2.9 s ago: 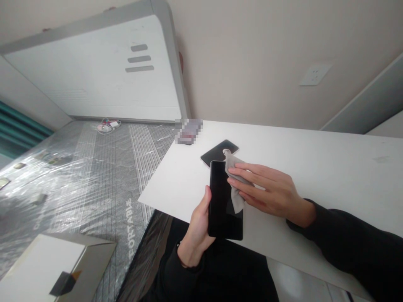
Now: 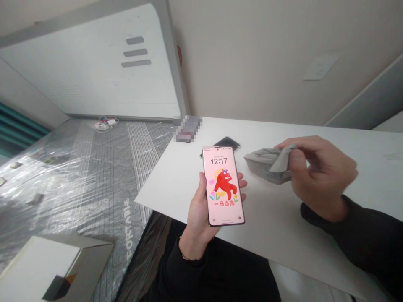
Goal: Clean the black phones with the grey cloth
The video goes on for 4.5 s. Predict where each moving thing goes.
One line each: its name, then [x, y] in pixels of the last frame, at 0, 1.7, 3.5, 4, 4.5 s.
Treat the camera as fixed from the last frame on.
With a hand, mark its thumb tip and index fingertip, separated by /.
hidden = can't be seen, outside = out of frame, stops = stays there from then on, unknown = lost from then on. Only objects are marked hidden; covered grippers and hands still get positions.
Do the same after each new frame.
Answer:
black-screen phone with white back: [223, 185] [249, 221] hidden [217, 184] [218, 180]
grey cloth: [271, 164] [234, 183] [220, 222] [219, 227] [219, 223]
left hand: [203, 171]/[229, 165] [234, 189]/[255, 180] unknown
right hand: [290, 147]/[277, 148] [224, 214]/[220, 172] [217, 251]/[196, 216] [225, 243]/[200, 220] [216, 244]/[200, 216]

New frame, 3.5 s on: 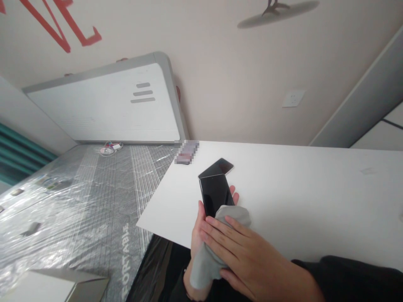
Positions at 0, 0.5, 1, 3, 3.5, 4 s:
black-screen phone with white back: hidden [215, 205] [215, 201] [234, 204] [232, 215] [231, 216]
grey cloth: [219, 243] [217, 247] [217, 244] [224, 229] [227, 206] [232, 193]
right hand: [217, 275]/[195, 237] [223, 263]/[200, 242] [216, 267]/[200, 238] [224, 234]/[212, 200] [228, 224]/[215, 194] [227, 212]/[225, 178]

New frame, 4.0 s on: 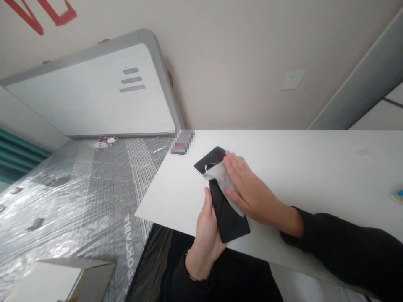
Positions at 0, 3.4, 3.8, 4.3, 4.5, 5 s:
black-screen phone with white back: [227, 203] [234, 191] [237, 198] [231, 198] [225, 195] [210, 193]
grey cloth: [227, 180] [251, 191] [246, 188] [234, 189] [237, 186] [201, 199]
left hand: [211, 192]/[228, 185] [240, 184]/[228, 157] [209, 180]/[206, 170] [215, 188]/[233, 184] [214, 186]/[225, 182] [189, 181]/[200, 180]
right hand: [222, 199]/[219, 166] [246, 180]/[212, 169] [242, 170]/[206, 187] [223, 187]/[226, 165] [235, 173]/[237, 159] [215, 204]/[216, 207]

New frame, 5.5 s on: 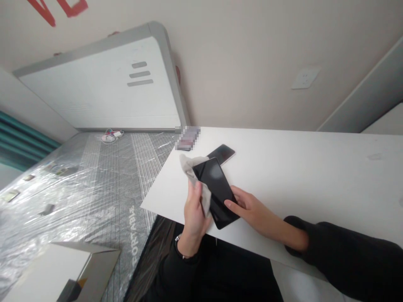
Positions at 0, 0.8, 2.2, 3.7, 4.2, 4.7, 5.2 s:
black-screen phone with white back: [217, 191] [223, 189] [224, 192] [222, 194] [227, 208] [239, 218] [227, 193]
grey cloth: [197, 176] [208, 172] [210, 174] [209, 172] [203, 165] [213, 181] [203, 176]
left hand: [196, 178]/[200, 169] [201, 171]/[217, 169] [198, 165]/[212, 164] [194, 170]/[214, 167] [204, 178]/[209, 177] [215, 188]/[212, 193] [197, 170]/[206, 169]
right hand: [222, 200]/[218, 196] [217, 220]/[229, 177] [223, 216]/[231, 177] [223, 221]/[230, 180] [223, 231]/[216, 203] [243, 223]/[219, 230] [226, 196]/[221, 203]

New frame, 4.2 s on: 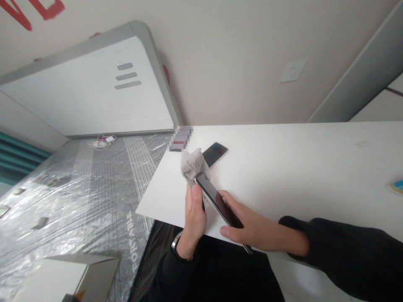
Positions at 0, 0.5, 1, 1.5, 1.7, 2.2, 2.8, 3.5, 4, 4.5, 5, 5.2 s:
black-screen phone with white back: [220, 208] [232, 218] [219, 192] [225, 179] [231, 178] [249, 181] [242, 190] [258, 193] [279, 191] [276, 197] [302, 233] [287, 189]
grey cloth: [194, 166] [204, 181] [195, 177] [225, 198] [232, 207] [236, 215] [226, 207] [247, 194] [268, 200] [274, 206] [276, 195] [289, 213]
left hand: [194, 179]/[202, 177] [206, 189]/[205, 193] [188, 171]/[197, 170] [226, 189]/[231, 182] [238, 196]/[241, 200] [245, 205]/[245, 200] [234, 200]/[238, 190] [263, 206]/[253, 176] [290, 221]/[274, 172] [301, 228]/[279, 178] [305, 227]/[299, 182] [310, 235]/[301, 176]
right hand: [217, 231]/[210, 203] [234, 223]/[212, 232] [218, 195]/[216, 203] [228, 179]/[226, 175] [231, 178]/[241, 158] [244, 159]/[256, 148] [244, 168]/[248, 158] [259, 171]/[241, 161] [273, 164]/[240, 166] [270, 167]/[240, 166] [275, 161]/[239, 163] [282, 157]/[241, 159]

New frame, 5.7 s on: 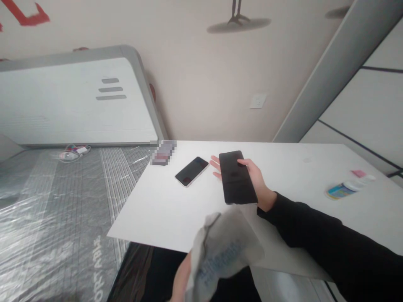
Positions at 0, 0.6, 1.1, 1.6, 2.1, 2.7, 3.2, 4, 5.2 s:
black-screen phone with white back: [237, 177] [223, 186] stops
black phone with light rim: [191, 171] [191, 171] [191, 171] [191, 200] [188, 225] [193, 212] [196, 215] [196, 217] [195, 214]
grey cloth: [222, 251] [162, 223] [150, 229] [161, 225] [171, 221] [169, 227] [168, 226] stops
left hand: [202, 240]/[210, 229] [147, 221]/[141, 205] [141, 223]/[140, 206] unknown
right hand: [234, 158]/[220, 157] [222, 177]/[224, 167] [207, 179]/[196, 164] [199, 207]/[186, 187] [189, 233]/[185, 209] [192, 228]/[186, 194] [200, 225]/[186, 198] [200, 230]/[189, 203] [195, 234]/[186, 202]

